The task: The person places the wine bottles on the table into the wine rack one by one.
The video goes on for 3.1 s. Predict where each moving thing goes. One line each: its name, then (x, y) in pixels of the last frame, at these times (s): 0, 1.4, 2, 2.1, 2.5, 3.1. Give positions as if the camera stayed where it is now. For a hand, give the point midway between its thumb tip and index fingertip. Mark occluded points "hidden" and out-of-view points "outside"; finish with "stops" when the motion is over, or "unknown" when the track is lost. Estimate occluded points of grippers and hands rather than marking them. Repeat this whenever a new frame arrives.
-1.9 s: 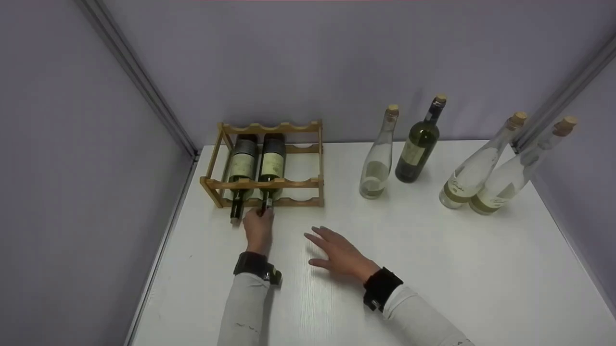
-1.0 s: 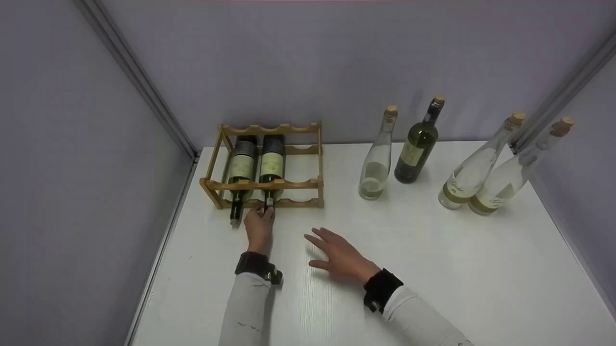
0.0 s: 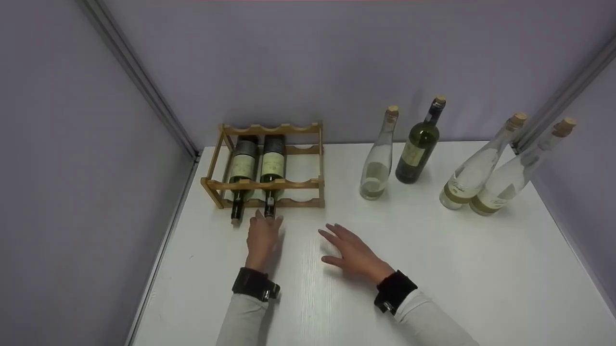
left hand: (267, 214) (318, 221) (333, 219) (336, 218) (345, 218) (350, 217)
right hand: (320, 245) (372, 212) (383, 183) (383, 180) (384, 167) (384, 150)

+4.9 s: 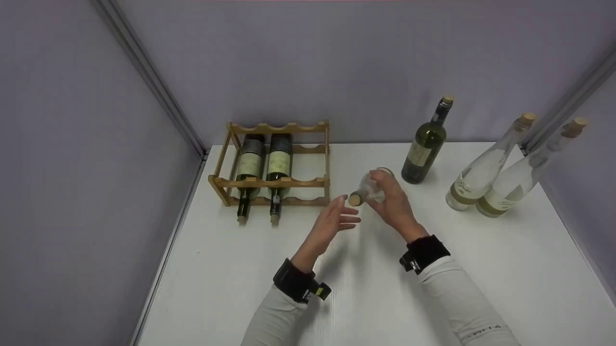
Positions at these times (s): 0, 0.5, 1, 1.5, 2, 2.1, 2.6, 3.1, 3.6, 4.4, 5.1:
clear glass bottle with cork: (372, 186) (370, 196) (371, 198) (366, 196) (358, 200) (357, 201) (346, 209) (332, 222) (316, 231) (289, 229) (292, 219)
left hand: (345, 197) (344, 202) (349, 217) (343, 222) (336, 227) (334, 228) (321, 238) (306, 249) (289, 258) (263, 260) (273, 250)
right hand: (367, 187) (362, 201) (360, 207) (359, 213) (364, 211) (365, 211) (367, 208) (360, 212) (347, 217) (334, 226) (332, 231)

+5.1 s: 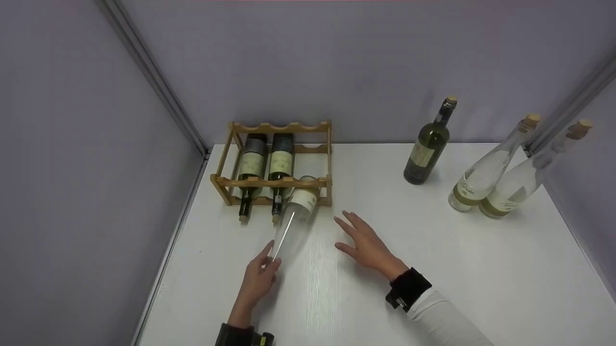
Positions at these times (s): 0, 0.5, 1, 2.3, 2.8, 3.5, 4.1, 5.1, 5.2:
clear glass bottle with cork: (294, 219) (302, 214) (305, 211) (308, 180) (307, 173) (309, 169) stops
left hand: (275, 249) (287, 244) (294, 250) (303, 215) (305, 204) (307, 201) (303, 200) (311, 210) (310, 209)

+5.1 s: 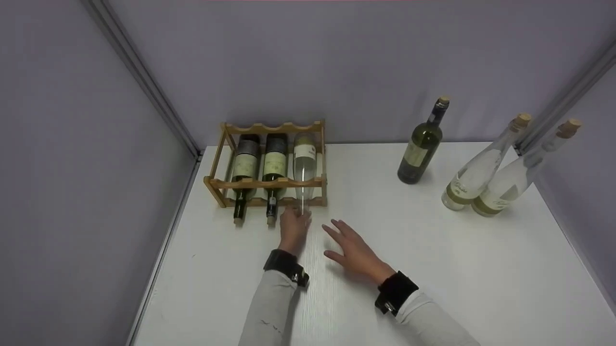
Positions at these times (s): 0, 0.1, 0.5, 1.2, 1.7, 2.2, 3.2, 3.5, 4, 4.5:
left hand: (306, 211) (305, 210) (304, 208) (303, 207) (300, 209) (298, 217) (326, 225) (337, 227) (355, 228) unknown

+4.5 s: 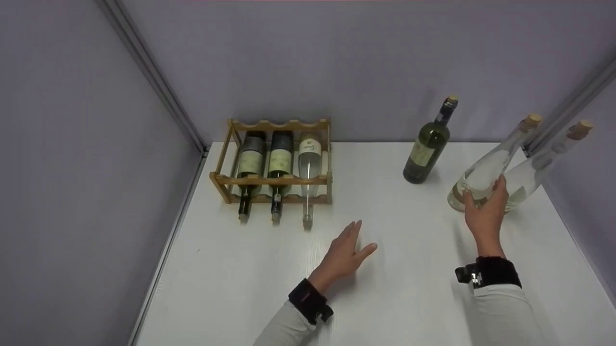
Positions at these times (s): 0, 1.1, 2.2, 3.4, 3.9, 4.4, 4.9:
clear glass bottle with cork: (486, 170) (486, 169) (474, 178) (425, 198) (416, 208) (407, 212) (399, 212)
right hand: (484, 182) (489, 169) (468, 177) (419, 200) (406, 210) (398, 216) (392, 217)

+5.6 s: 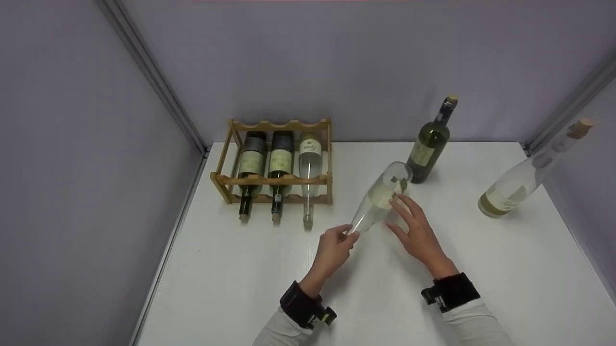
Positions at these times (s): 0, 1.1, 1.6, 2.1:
clear glass bottle with cork: (377, 200) (357, 179) (332, 167) (298, 162)
left hand: (357, 230) (337, 215) (314, 206) (285, 202)
right hand: (388, 212) (382, 213) (371, 212) (368, 212)

